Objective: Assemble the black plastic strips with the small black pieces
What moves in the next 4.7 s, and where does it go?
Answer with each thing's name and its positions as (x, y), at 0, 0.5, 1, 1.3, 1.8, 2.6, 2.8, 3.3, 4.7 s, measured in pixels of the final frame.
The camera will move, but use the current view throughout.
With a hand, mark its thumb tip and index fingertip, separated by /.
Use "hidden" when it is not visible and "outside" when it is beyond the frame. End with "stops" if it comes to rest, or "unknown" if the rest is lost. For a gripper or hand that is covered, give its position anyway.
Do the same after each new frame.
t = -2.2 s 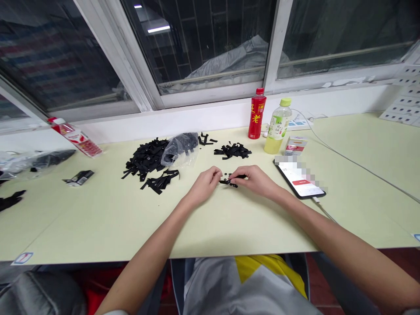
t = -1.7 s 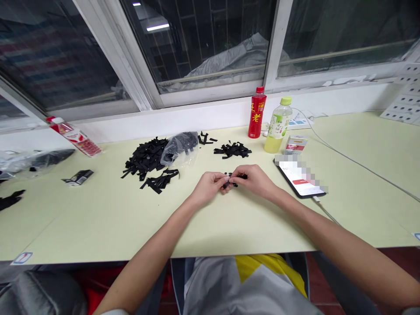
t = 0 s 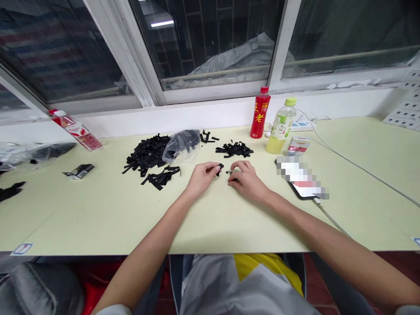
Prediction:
black plastic strip: (220, 168) (223, 172) (224, 173) (228, 176) (229, 178) (236, 174) (226, 177) (231, 175) hidden
left hand: (223, 167)/(224, 169) (225, 172)/(227, 172) (226, 173)/(228, 173) (232, 175)/(233, 177) (234, 174)/(234, 178) (232, 173)/(233, 174) (231, 173)/(233, 175) (235, 175)/(233, 179) (219, 159)/(224, 166)
right hand: (230, 181)/(229, 184) (229, 182)/(228, 183) (231, 184)/(231, 188) (233, 170)/(233, 173) (231, 172)/(228, 170) (232, 172)/(230, 170) (231, 176)/(230, 173) (231, 176)/(232, 178) (231, 173)/(221, 172)

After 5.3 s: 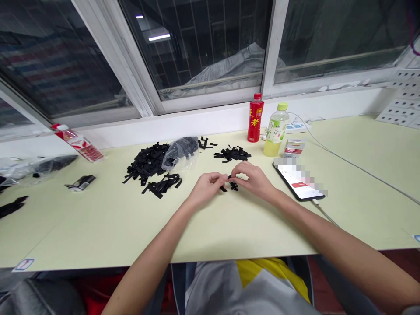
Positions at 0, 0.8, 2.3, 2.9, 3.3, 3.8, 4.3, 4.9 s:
left hand: (229, 175)/(230, 184) (228, 178)/(226, 179) (217, 184)/(215, 187) (222, 178)/(221, 181) (225, 175)/(223, 178) (229, 179)/(225, 180) (224, 174)/(220, 175) (229, 177)/(225, 181)
right hand: (231, 177)/(232, 181) (226, 182)/(223, 186) (234, 173)/(232, 175) (232, 174)/(226, 177) (228, 179)/(233, 182) (228, 185)/(230, 182) (229, 181)/(229, 184) (230, 181)/(226, 184)

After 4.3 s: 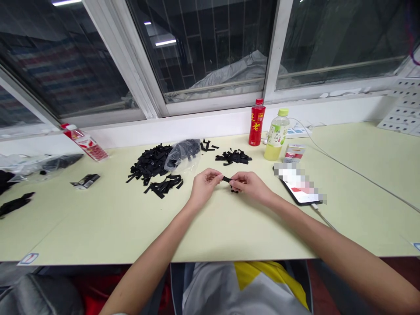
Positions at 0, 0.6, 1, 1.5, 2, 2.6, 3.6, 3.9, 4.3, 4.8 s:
black plastic strip: (226, 179) (226, 184) (228, 184) (236, 183) (237, 182) (235, 181) (232, 181) (230, 181) (224, 180) (225, 183)
left hand: (225, 176)/(221, 177) (229, 179)/(226, 184) (232, 184)/(231, 187) (233, 184)/(233, 191) (235, 192)/(234, 191) (235, 190)/(235, 190) (233, 184)/(235, 187) (232, 182)/(236, 186) (225, 176)/(228, 179) (225, 180)/(228, 185)
right hand: (230, 183)/(230, 186) (231, 183)/(227, 186) (231, 184)/(226, 186) (232, 188)/(231, 189) (234, 184)/(233, 189) (235, 183)/(232, 186) (234, 178)/(229, 174) (233, 180)/(229, 174) (241, 181)/(239, 184) (241, 188)/(239, 191)

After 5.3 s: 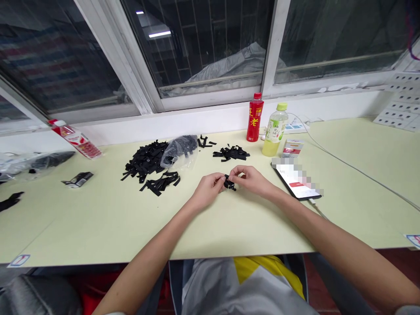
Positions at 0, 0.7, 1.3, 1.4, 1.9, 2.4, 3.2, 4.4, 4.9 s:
left hand: (226, 179)/(228, 186) (231, 181)/(233, 189) (229, 180)/(233, 187) (229, 179)/(233, 186) (229, 178)/(233, 185) (224, 174)/(227, 179) (232, 182)/(231, 187) (177, 177)/(182, 177) (204, 174)/(205, 176)
right hand: (231, 178)/(230, 179) (230, 180)/(228, 178) (229, 177)/(230, 182) (229, 178)/(231, 182) (229, 174)/(230, 180) (230, 174)/(228, 175) (230, 181)/(229, 182) (241, 168)/(239, 169) (245, 166)/(243, 167)

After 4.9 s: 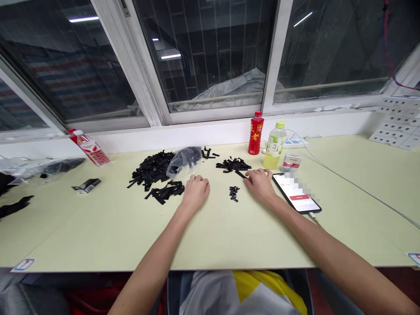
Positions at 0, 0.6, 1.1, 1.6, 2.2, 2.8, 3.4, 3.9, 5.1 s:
black plastic strip: (241, 175) (240, 179) (230, 185) (232, 188) (240, 175) (237, 178) (235, 182) (231, 191) (237, 187)
left hand: (208, 184)/(208, 186) (221, 190)/(221, 192) (227, 187)/(231, 183) (229, 189)/(231, 191) (232, 199)/(235, 200) (229, 200)/(226, 201) (224, 193)/(223, 197) (231, 190)/(228, 196) (234, 192)/(232, 199)
right hand: (247, 178)/(245, 178) (248, 178)/(247, 182) (234, 188)/(228, 184) (233, 189)/(229, 185) (241, 176)/(240, 177) (240, 177)/(240, 179) (238, 181)/(235, 182) (232, 190)/(230, 193) (236, 189)/(234, 192)

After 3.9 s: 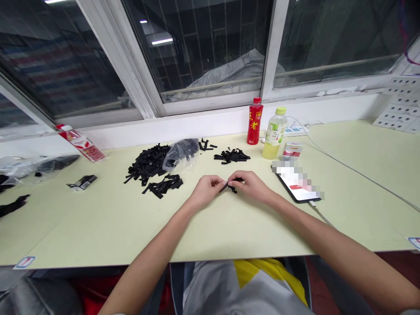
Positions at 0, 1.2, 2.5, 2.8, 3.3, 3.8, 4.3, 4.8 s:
left hand: (229, 182)/(226, 188) (232, 184)/(230, 190) (225, 179)/(226, 180) (222, 180)/(225, 179) (224, 182)/(228, 182) (231, 184)/(232, 183) (230, 183)/(233, 185) (229, 183)/(232, 187)

